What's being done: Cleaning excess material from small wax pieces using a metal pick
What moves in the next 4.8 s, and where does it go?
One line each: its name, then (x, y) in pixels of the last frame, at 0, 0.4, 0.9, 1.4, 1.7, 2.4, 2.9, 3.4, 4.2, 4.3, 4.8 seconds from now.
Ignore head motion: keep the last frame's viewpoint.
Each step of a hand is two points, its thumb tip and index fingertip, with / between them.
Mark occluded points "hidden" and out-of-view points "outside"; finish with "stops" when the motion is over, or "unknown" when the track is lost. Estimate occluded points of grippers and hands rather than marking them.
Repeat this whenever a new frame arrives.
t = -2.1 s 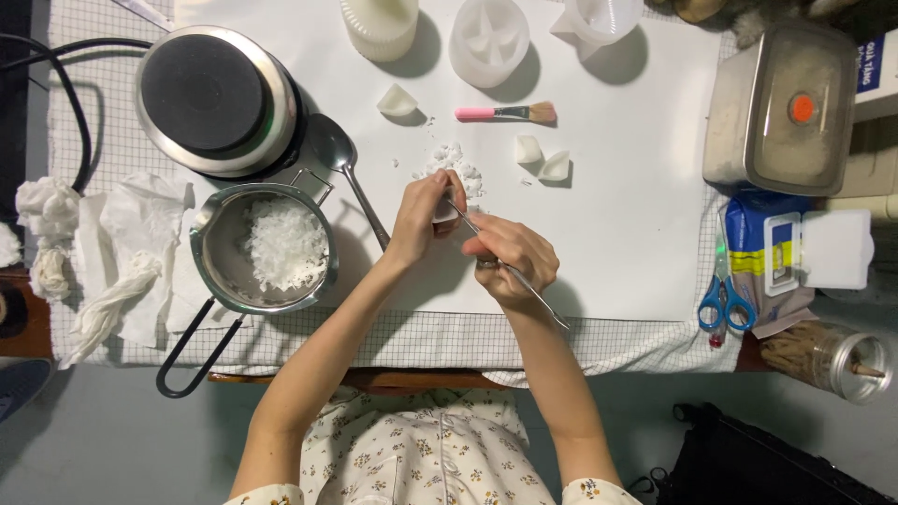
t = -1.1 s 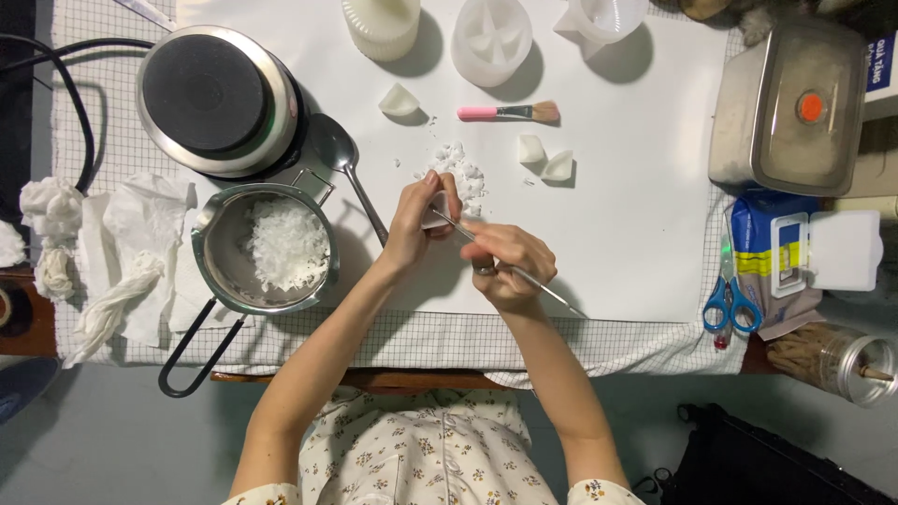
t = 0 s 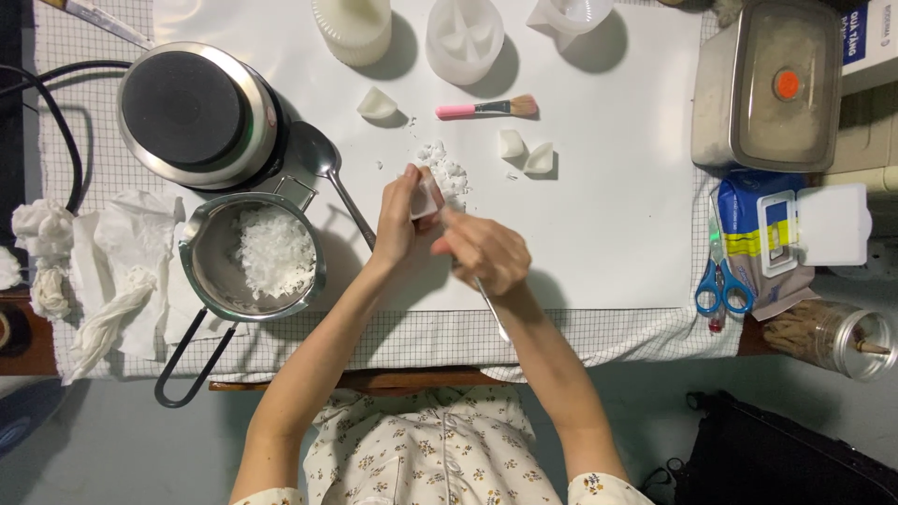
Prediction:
metal pick: (470, 265) (480, 257) (493, 266) (471, 260) (473, 260) (470, 277) (476, 266) (510, 211) (503, 213) (503, 205) (560, 200)
small white wax piece: (424, 198) (424, 207) (423, 204) (419, 204) (415, 211) (414, 220) (416, 214) stops
left hand: (411, 165)/(440, 205) (416, 166)/(447, 205) (415, 164)/(446, 202) (412, 165)/(442, 205) (407, 166)/(436, 208) (407, 174)/(431, 217) (419, 175)/(432, 209) (415, 179)/(437, 217) (409, 185)/(431, 222) (401, 177)/(432, 219) (440, 192)/(452, 174)
right hand: (446, 269)/(445, 238) (432, 238)/(446, 232) (446, 252)/(451, 242) (433, 243)/(438, 233) (437, 249)/(435, 241) (437, 268)/(430, 260) (441, 254)/(435, 246) (489, 211)/(469, 221) (485, 214)/(468, 225) (495, 203)/(473, 217) (553, 194)/(532, 198)

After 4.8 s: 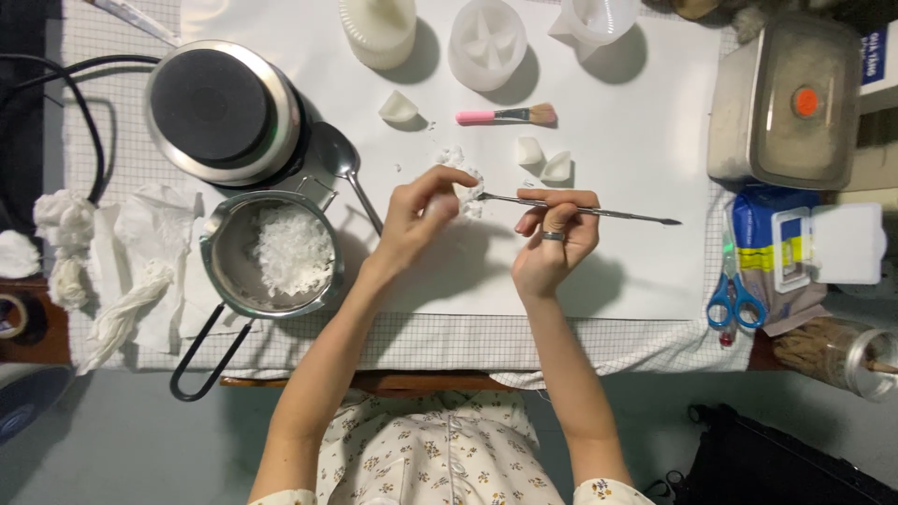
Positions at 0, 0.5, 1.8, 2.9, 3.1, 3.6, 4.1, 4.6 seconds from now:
metal pick: (578, 209) (567, 241) (493, 271) (481, 272) (487, 273) (510, 271) (501, 277) (513, 269)
left hand: (459, 196)/(471, 179) (471, 195)/(474, 198) (432, 174)/(457, 212) (420, 170)/(455, 196) (422, 172)/(455, 199) (423, 172)/(457, 200) (425, 171)/(452, 205) (436, 175)/(461, 195)
right hand: (572, 203)/(549, 206) (539, 234)/(527, 229) (449, 256)/(467, 250) (452, 273)/(458, 254) (448, 261)/(463, 256) (465, 254)/(481, 249) (461, 254)/(470, 248) (473, 249)/(481, 245)

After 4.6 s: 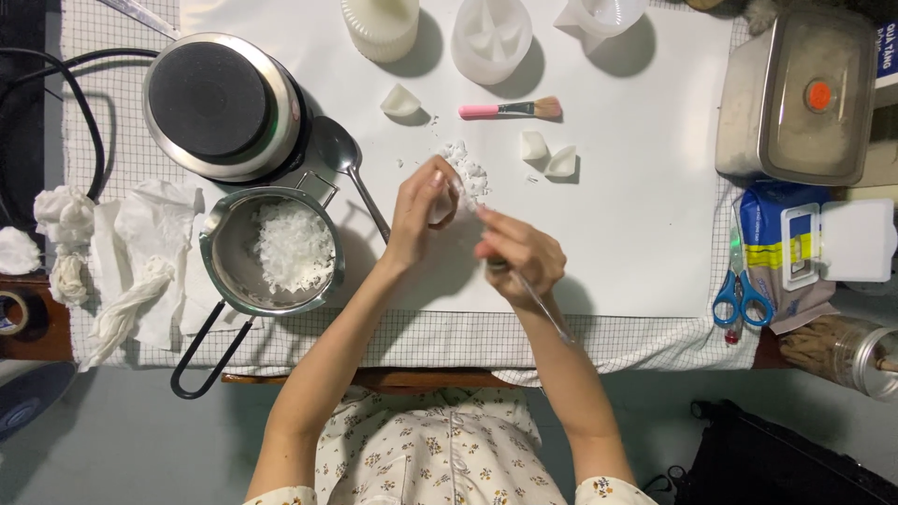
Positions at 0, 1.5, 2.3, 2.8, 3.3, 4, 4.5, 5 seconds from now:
metal pick: (515, 267) (509, 277) (515, 248) (504, 262) (497, 277) (488, 277) (501, 279) (516, 250)
small white wax piece: (441, 206) (428, 214) (423, 214) (424, 221) (421, 212) (425, 212) stops
left hand: (437, 170)/(462, 191) (423, 192)/(461, 200) (411, 188)/(458, 206) (416, 195)/(457, 212) (413, 180)/(458, 203) (419, 173)/(464, 205) (428, 174)/(469, 208) (430, 178)/(470, 212)
right hand: (475, 246)/(483, 242) (472, 259)/(474, 257) (477, 240)/(477, 241) (470, 257)/(466, 257) (456, 263)/(456, 257) (455, 256)/(453, 255) (465, 256)/(463, 255) (476, 246)/(471, 250)

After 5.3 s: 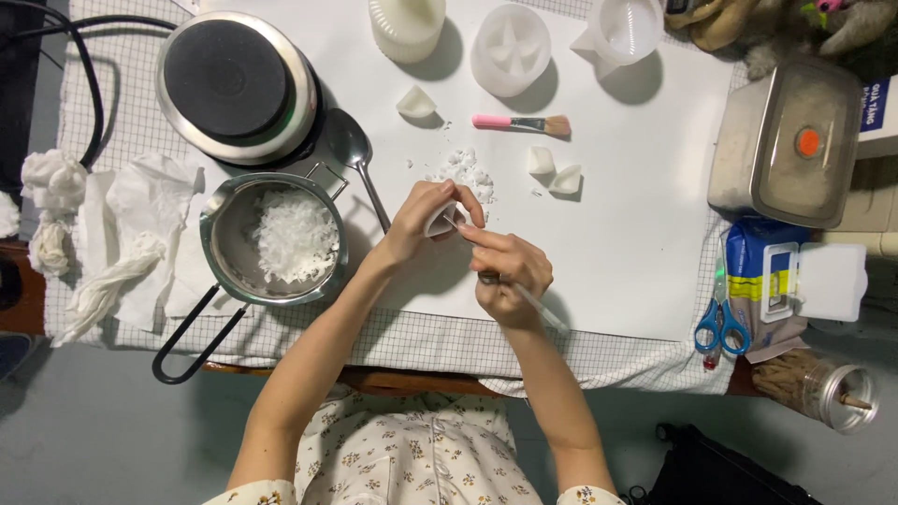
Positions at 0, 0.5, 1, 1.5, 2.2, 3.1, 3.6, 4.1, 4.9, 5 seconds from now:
metal pick: (505, 274) (529, 227) (577, 233) (563, 264) (486, 233) (486, 233) (486, 233) (486, 233) (523, 231) (534, 236)
small white wax piece: (441, 219) (441, 220) hidden hidden (455, 230) (456, 242) (451, 248) (454, 252) (473, 207) (459, 196)
left hand: (453, 182)/(479, 221) (458, 182)/(479, 223) (473, 198)/(486, 190) (469, 189)/(479, 186) (436, 204)/(462, 141) unknown
right hand: (467, 256)/(470, 255) (514, 222)/(507, 232) (566, 219)/(560, 221) (541, 247)/(542, 244) (445, 260)/(467, 205) (444, 263)/(468, 223) (439, 271)/(461, 228) (443, 273)/(462, 232) (478, 224)/(506, 197) (497, 221)/(527, 197)

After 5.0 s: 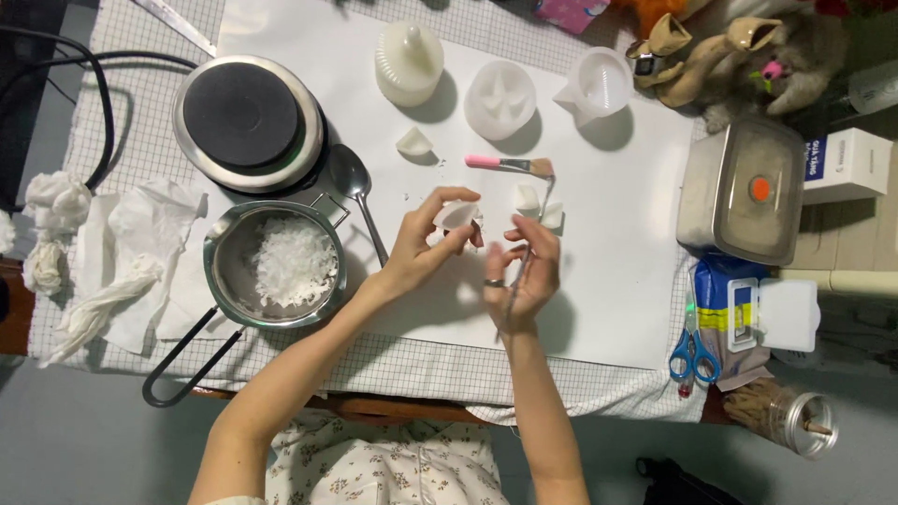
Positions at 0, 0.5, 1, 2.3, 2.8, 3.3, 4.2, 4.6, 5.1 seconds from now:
metal pick: (523, 260) (540, 235) (567, 258) (545, 250) stops
small white wax piece: (457, 216) (453, 212) (453, 216) (452, 223) (450, 226) (449, 230) stops
left hand: (474, 232)/(480, 194) (482, 221)/(479, 193) (482, 229)/(484, 207) (495, 247)/(487, 207) (493, 243)/(484, 218) (493, 241)/(485, 222) (493, 248)/(482, 218) (494, 247)/(482, 231) (493, 249)/(483, 229)
right hand: (491, 242)/(520, 221) (525, 243)/(558, 210) (563, 252)/(552, 244) (547, 236)/(525, 244) (545, 240)/(521, 247) (546, 240)/(522, 246) (549, 248)/(523, 253) stops

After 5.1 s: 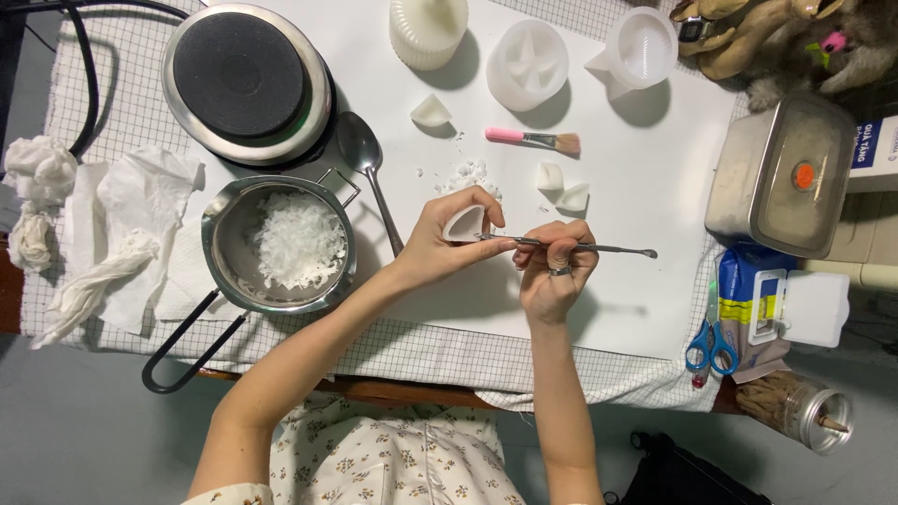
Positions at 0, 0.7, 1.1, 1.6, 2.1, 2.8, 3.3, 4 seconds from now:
left hand: (515, 241)/(504, 220) (514, 240)/(507, 216) (515, 237)/(508, 226) (512, 232)/(506, 225) (519, 236)/(521, 222) (515, 236)/(518, 219) (520, 246)/(527, 215) (518, 252)/(524, 192)
right hand: (574, 239)/(545, 243) (572, 240)/(542, 244) (569, 241)/(540, 243) (566, 243)/(538, 240) (579, 239)/(548, 238) (574, 238)/(545, 236) (584, 234)/(551, 238) (589, 228)/(558, 231)

